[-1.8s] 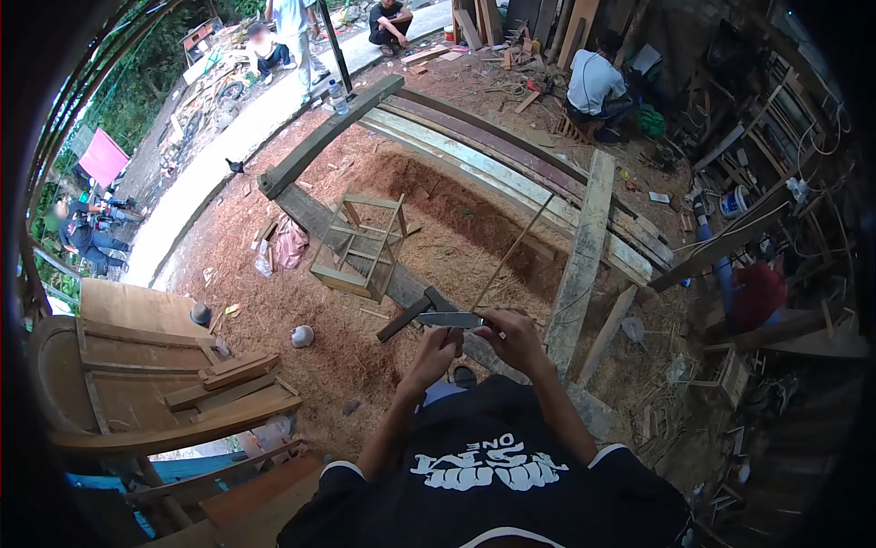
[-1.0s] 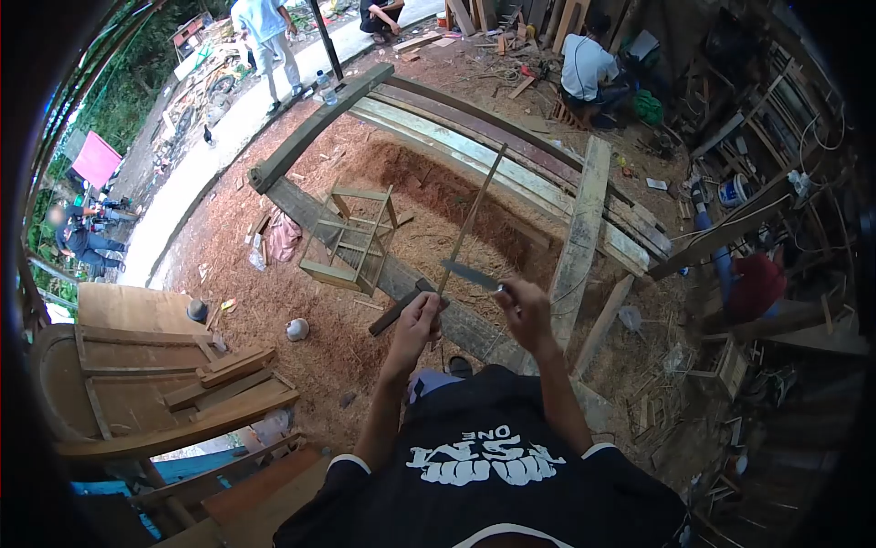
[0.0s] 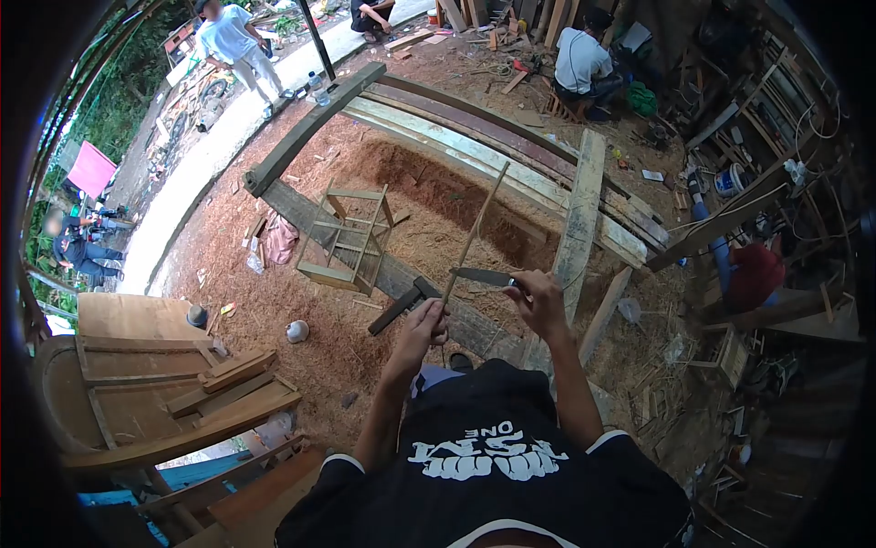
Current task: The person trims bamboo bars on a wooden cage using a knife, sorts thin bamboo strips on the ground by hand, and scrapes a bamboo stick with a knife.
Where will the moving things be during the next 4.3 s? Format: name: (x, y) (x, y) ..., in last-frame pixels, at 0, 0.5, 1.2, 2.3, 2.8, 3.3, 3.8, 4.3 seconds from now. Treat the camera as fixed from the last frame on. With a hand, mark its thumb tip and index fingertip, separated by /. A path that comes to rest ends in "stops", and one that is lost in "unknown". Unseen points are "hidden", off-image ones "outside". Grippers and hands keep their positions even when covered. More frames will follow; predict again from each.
steel-bladed knife: (490, 278) (439, 302) (444, 304) (459, 290) (508, 252) (511, 233) (495, 257) (455, 304)
long thin bamboo stick: (472, 238) (486, 235) (465, 233) (489, 268) (474, 252) (492, 250) (498, 253) (489, 277)
left hand: (438, 302)/(446, 314) (442, 310)/(447, 324) (428, 305)/(432, 323) (441, 328)/(440, 348) (430, 314)/(431, 336) (447, 309)/(447, 330) (468, 297)/(478, 299) (458, 317)/(459, 307)
right hand: (504, 290)/(512, 279) (460, 315)/(468, 299) (463, 316)/(471, 305) (485, 294)/(497, 288) (501, 265)/(500, 279) (487, 257)/(486, 262) (476, 284)/(477, 291) (469, 322)/(485, 308)

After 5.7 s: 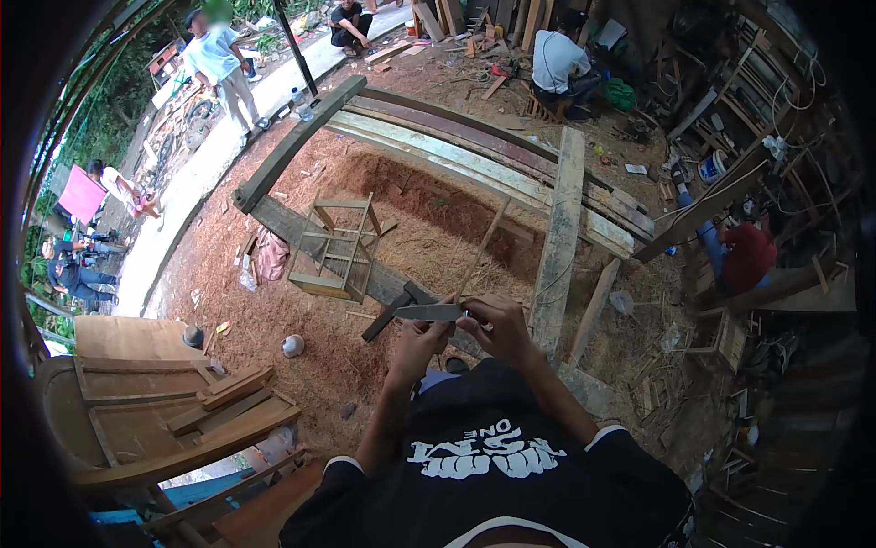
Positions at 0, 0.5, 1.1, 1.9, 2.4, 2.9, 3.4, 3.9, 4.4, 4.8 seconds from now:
steel-bladed knife: (437, 314) (444, 313) (458, 287) (560, 241) (466, 282) (434, 306) (551, 260) (465, 279) (438, 298) (444, 308)
long thin bamboo stick: (478, 259) (477, 258) (451, 248) (498, 302) (446, 257) (465, 261) (445, 293) (444, 258) (453, 259) (467, 264)
left hand: (447, 317)/(452, 299) (450, 320)/(454, 301) (427, 306)/(434, 292) (444, 348)/(452, 334) (430, 302)/(441, 317) (445, 311)/(445, 326) (428, 333)/(428, 355) (429, 295)/(437, 320) (437, 300)/(445, 317) (448, 317)/(450, 330)
right hand: (457, 322)/(467, 309) (460, 327)/(473, 305) (474, 296)/(477, 289) (553, 250)/(554, 256) (479, 300)/(484, 296) (453, 318)/(460, 304) (554, 265)/(556, 272) (482, 293)/(484, 293) (457, 310)/(461, 303) (459, 319)/(468, 307)

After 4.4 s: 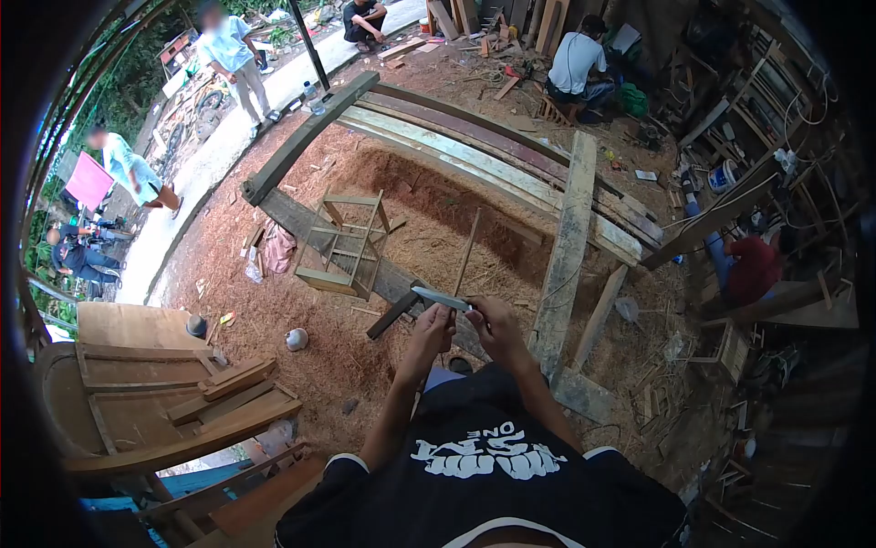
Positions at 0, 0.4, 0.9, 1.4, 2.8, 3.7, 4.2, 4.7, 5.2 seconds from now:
steel-bladed knife: (448, 300) (452, 310) (571, 262) (472, 297) (446, 305) (419, 317) (431, 317) (467, 295) (471, 308)
long thin bamboo stick: (464, 262) (478, 267) (471, 300) (447, 266) (452, 284) (449, 275) (450, 284) (426, 267) (448, 273)
left hand: (445, 302)/(453, 319) (456, 319)/(457, 332) (444, 336)/(445, 354) (431, 302)/(434, 327) (433, 316)/(430, 324) (427, 326)/(430, 327) (432, 326)/(437, 331) (412, 305)/(419, 325) (432, 305)/(438, 324)
right hand: (466, 313)/(469, 306) (467, 323)/(476, 310) (574, 282)/(573, 286) (485, 311)/(491, 311) (459, 318)/(468, 311) (435, 331)/(443, 318) (451, 328)/(459, 313) (477, 309)/(488, 308) (480, 321)/(492, 317)

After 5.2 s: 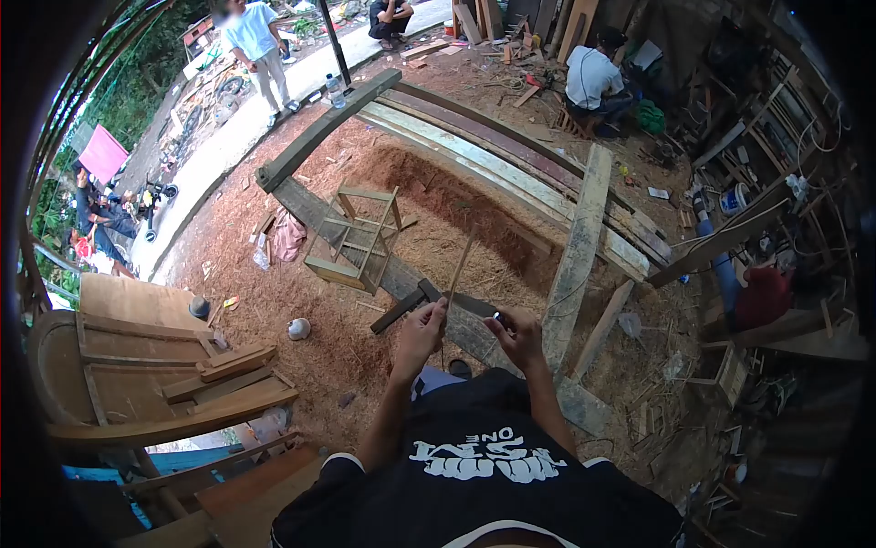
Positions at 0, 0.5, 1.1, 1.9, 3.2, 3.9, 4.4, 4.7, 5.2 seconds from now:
steel-bladed knife: (479, 308) (492, 310) (459, 307) (564, 255) (441, 313) (474, 295) (483, 274) (521, 250) (509, 264)
long thin bamboo stick: (458, 271) (461, 276) (480, 285) (421, 294) (475, 275) (469, 262) (487, 260) (492, 250) (521, 246)
left hand: (441, 302)/(445, 321) (448, 301)/(449, 323) (460, 322)/(467, 333) (406, 328)/(410, 347) (446, 323)/(446, 323) (448, 305)/(457, 316) (464, 300)/(468, 311) (471, 285)/(472, 301) (505, 278)/(514, 285)
right hand: (487, 321)/(499, 318) (499, 327)/(511, 318) (474, 323)/(483, 311) (572, 270)/(577, 273) (459, 326)/(467, 311) (490, 308)/(497, 299) (496, 286)/(509, 275) (528, 271)/(537, 268) (524, 277)/(532, 268)

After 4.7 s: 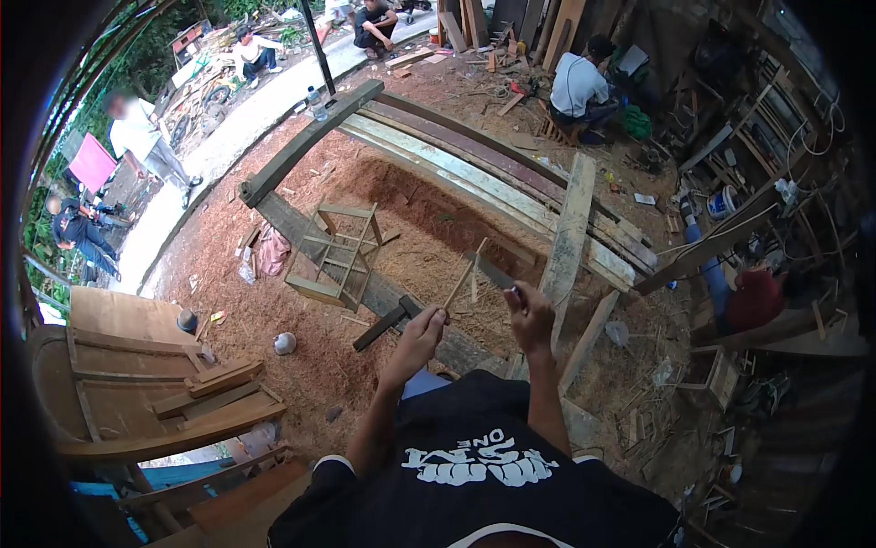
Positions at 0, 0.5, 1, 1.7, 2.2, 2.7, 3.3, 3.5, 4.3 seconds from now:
steel-bladed knife: (495, 274) (481, 289) (525, 257) (533, 233) (545, 234) (471, 263) (573, 234) (509, 254) (488, 261)
long thin bamboo stick: (464, 275) (494, 270) (518, 257) (527, 247) (481, 220) (500, 236) (474, 256) (492, 249) (506, 236)
left hand: (443, 312)/(444, 327) (477, 304)/(487, 311) (497, 287)/(498, 283) (502, 272)/(503, 265) (463, 254)/(472, 246) (476, 274)/(481, 284) (456, 285)/(463, 279) (471, 278)/(478, 271) (479, 277)/(486, 273)
right hand: (502, 296)/(512, 291) (496, 303)/(506, 293) (534, 271)/(545, 262) (542, 251)/(555, 245) (556, 250)/(562, 253) (488, 278)/(499, 270) (581, 245)/(582, 253) (521, 266)/(528, 266) (512, 263)/(522, 256)

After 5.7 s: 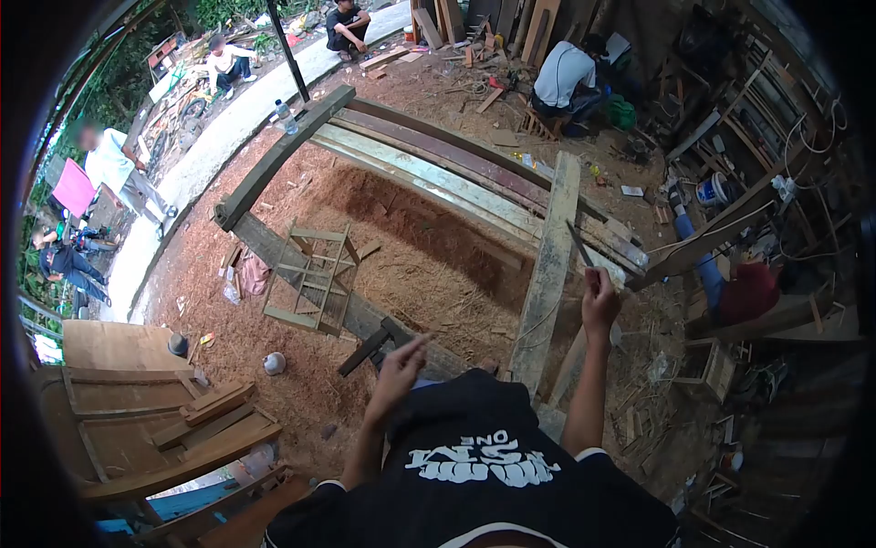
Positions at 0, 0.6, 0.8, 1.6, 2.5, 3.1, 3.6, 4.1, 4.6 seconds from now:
steel-bladed knife: (582, 251) (436, 310) (434, 315) (484, 283) (447, 313) (487, 290) (461, 307) (496, 274) (484, 286)
long thin bamboo stick: (443, 322) (471, 275) (473, 280) (456, 266) (479, 279) (459, 282) (462, 272) (463, 297) (485, 293)
left hand: (424, 350)/(431, 335) (446, 316)/(451, 295) (445, 323)/(449, 298) (437, 307)/(445, 291) (452, 323)/(460, 319) (438, 324)/(447, 311) (440, 310)/(444, 295) (442, 330)/(450, 316) (457, 320)/(465, 308)
right hand: (588, 266)/(587, 274) (455, 324)/(463, 311) (453, 327)/(465, 315) (497, 299)/(499, 292) (467, 325)/(473, 316) (500, 299)/(506, 295) (478, 317)/(483, 313) (507, 289)/(513, 290) (483, 300)/(488, 295)

